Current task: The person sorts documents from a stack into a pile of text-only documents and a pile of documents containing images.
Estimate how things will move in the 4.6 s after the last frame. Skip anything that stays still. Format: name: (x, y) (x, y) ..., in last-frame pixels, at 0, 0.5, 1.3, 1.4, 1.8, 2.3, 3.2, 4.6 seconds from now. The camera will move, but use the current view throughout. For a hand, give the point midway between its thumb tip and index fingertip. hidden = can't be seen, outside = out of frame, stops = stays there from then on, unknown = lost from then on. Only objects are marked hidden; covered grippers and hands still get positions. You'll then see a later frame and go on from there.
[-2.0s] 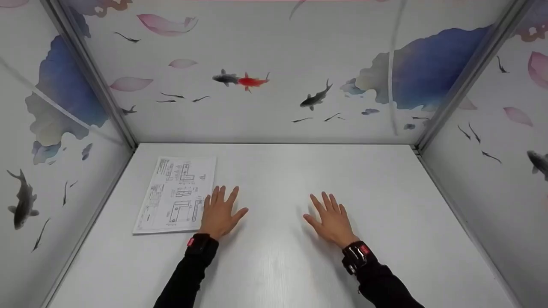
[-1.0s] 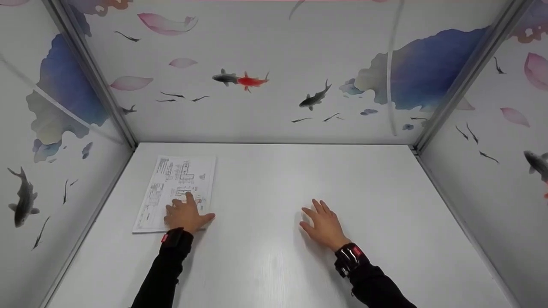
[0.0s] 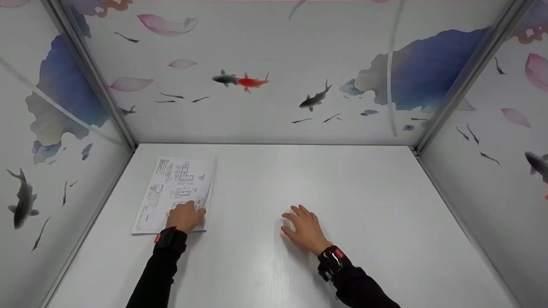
white technical drawing sheets: (176, 193) (177, 196) (184, 196) (184, 196) (183, 197) (183, 196) (186, 179) (244, 170)
left hand: (204, 212) (206, 214) (182, 215) (179, 216) (173, 217) (169, 217) (164, 198) (220, 188)

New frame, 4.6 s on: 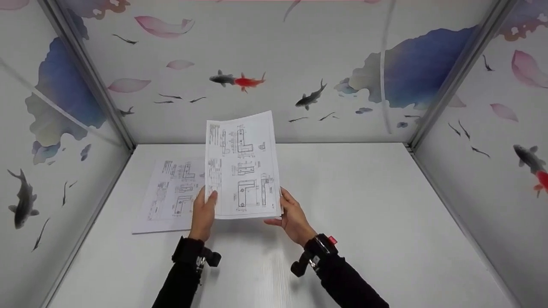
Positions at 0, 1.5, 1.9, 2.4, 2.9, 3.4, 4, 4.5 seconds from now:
white technical drawing sheets: (242, 168) (259, 169) (273, 171) (284, 175) (292, 181) (304, 170) (330, 172) (340, 181)
left hand: (219, 185) (245, 197) (257, 205) (263, 208) (274, 213) (275, 213) (269, 215) (264, 213)
right hand: (279, 190) (290, 195) (305, 196) (315, 198) (324, 200) (340, 198) (365, 197) (375, 202)

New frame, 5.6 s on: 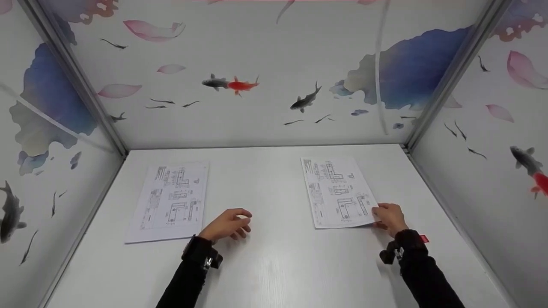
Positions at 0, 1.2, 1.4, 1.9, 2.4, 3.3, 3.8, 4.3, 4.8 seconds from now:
lavender-tinted technical drawing sheet: (170, 200) (170, 200) (170, 200) (170, 200) (170, 200) (175, 201) (176, 200) (168, 188) (171, 178)
left hand: (255, 219) (170, 210) (163, 213) (164, 222) (165, 226) (154, 218) (153, 215) (147, 210) (152, 205)
right hand: (378, 209) (347, 200) (332, 203) (312, 206) (295, 212) (291, 215) (289, 215) (279, 220) (275, 221)

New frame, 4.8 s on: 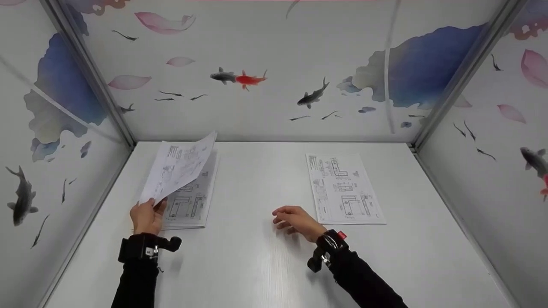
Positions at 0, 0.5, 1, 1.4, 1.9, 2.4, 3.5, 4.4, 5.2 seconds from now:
lavender-tinted technical drawing sheet: (178, 169) (180, 185) (178, 189) (178, 188) (179, 189) (194, 187) (193, 186) (241, 169) (259, 180)
left hand: (158, 195) (159, 203) (154, 216) (153, 214) (150, 222) (166, 214) (172, 210) (219, 198) (239, 203)
right hand: (279, 215) (279, 216) (280, 216) (282, 216) (282, 217) (281, 216) (278, 216) (274, 196) (290, 204)

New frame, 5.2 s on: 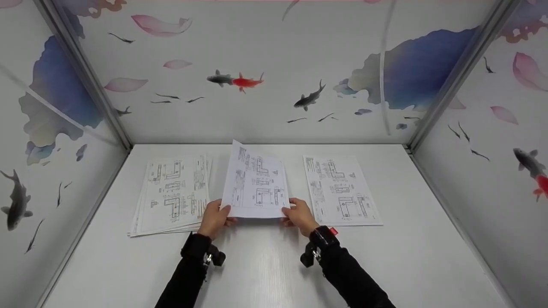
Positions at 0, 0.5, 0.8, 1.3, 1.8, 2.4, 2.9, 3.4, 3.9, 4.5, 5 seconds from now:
lavender-tinted technical drawing sheet: (256, 182) (253, 193) stops
left hand: (236, 205) (234, 210) (231, 213) (229, 217) (224, 212) (194, 206) (209, 210) (204, 209) (205, 211) (200, 220) (181, 198)
right hand: (287, 206) (287, 212) (288, 213) (288, 213) (289, 214) (283, 211) (266, 217) (261, 221) (260, 222) (262, 222) (265, 220)

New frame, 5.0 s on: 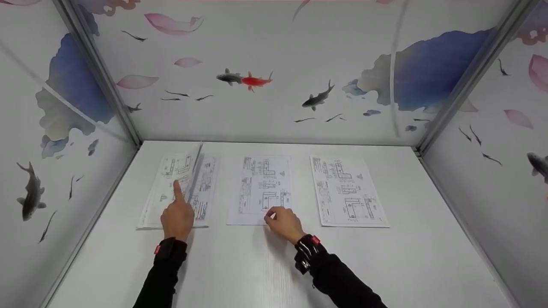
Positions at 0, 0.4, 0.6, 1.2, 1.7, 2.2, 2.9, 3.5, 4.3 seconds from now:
white technical drawing sheets: (176, 187) (181, 188) (188, 188) (218, 184) (244, 174) (262, 171) (264, 177) (273, 178) (276, 170)
left hand: (189, 194) (200, 200) (206, 200) (231, 204) (259, 213) (272, 218) (241, 183) (258, 191) (261, 189)
right hand: (271, 218) (268, 220) (265, 217) (236, 197) (258, 188) (280, 181) (287, 187) (298, 183) (301, 196)

